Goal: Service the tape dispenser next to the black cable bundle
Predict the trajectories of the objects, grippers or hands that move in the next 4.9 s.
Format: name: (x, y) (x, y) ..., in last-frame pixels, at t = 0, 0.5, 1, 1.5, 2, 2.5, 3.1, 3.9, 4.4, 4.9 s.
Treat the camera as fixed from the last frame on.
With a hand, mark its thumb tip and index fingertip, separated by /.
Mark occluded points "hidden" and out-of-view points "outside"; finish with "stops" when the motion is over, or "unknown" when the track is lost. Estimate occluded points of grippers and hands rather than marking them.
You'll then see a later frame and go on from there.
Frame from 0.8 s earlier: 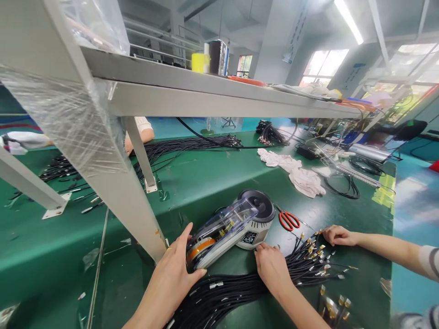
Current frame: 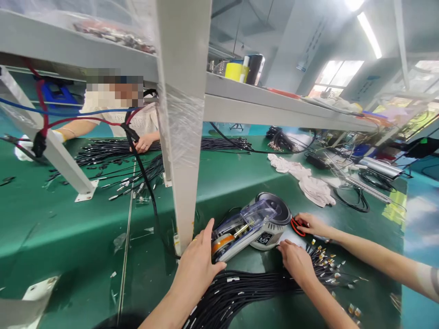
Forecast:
right hand: (282, 247)/(279, 252) (280, 248)/(278, 255) (279, 248)/(278, 255) (278, 250)/(277, 256) (274, 251)/(273, 258) (272, 252)/(271, 258) (275, 251)/(273, 255) (273, 252)/(272, 258) (277, 250)/(275, 257) (280, 249)/(278, 255)

